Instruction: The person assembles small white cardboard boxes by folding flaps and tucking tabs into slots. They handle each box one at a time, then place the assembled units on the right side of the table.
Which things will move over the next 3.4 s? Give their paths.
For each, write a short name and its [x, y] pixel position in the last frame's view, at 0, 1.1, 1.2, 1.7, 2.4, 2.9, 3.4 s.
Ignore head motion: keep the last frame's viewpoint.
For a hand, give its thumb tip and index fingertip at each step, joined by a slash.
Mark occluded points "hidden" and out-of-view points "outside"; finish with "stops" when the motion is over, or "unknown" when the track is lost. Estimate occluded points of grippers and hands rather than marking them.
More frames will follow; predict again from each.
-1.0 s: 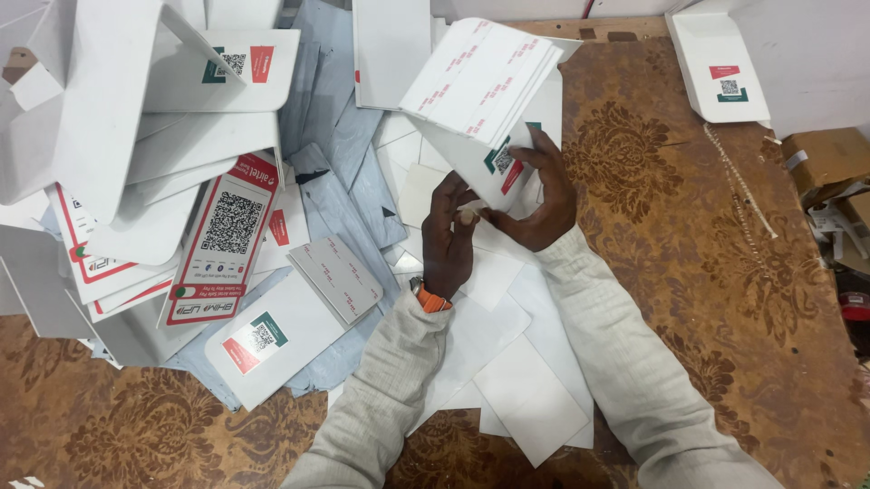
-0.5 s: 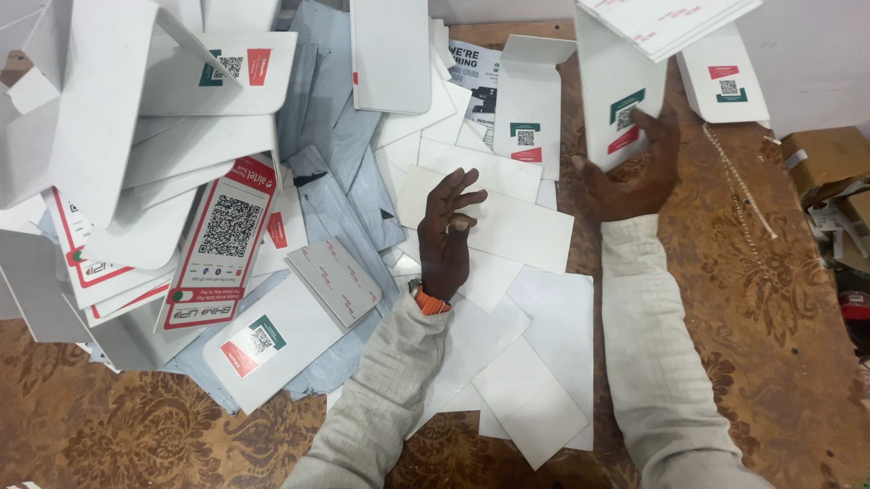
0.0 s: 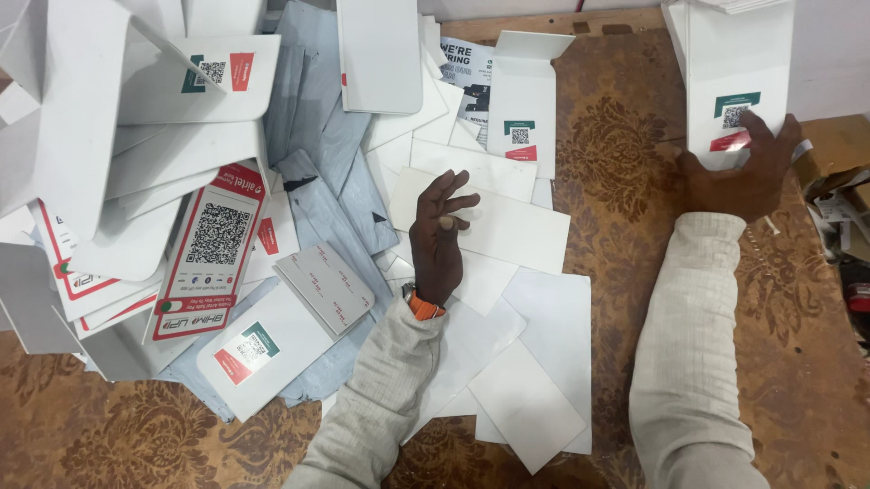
stack of white folded QR-code cards: [738, 79] [729, 61] [727, 58] [723, 55] [721, 52] stops
left hand: [450, 215]/[447, 174] [451, 199]/[458, 177] stops
right hand: [690, 167]/[740, 123] [697, 128]/[744, 103] [694, 126]/[742, 101] [697, 120]/[740, 94] [696, 114]/[741, 90] [694, 109]/[739, 85] [695, 108]/[740, 83]

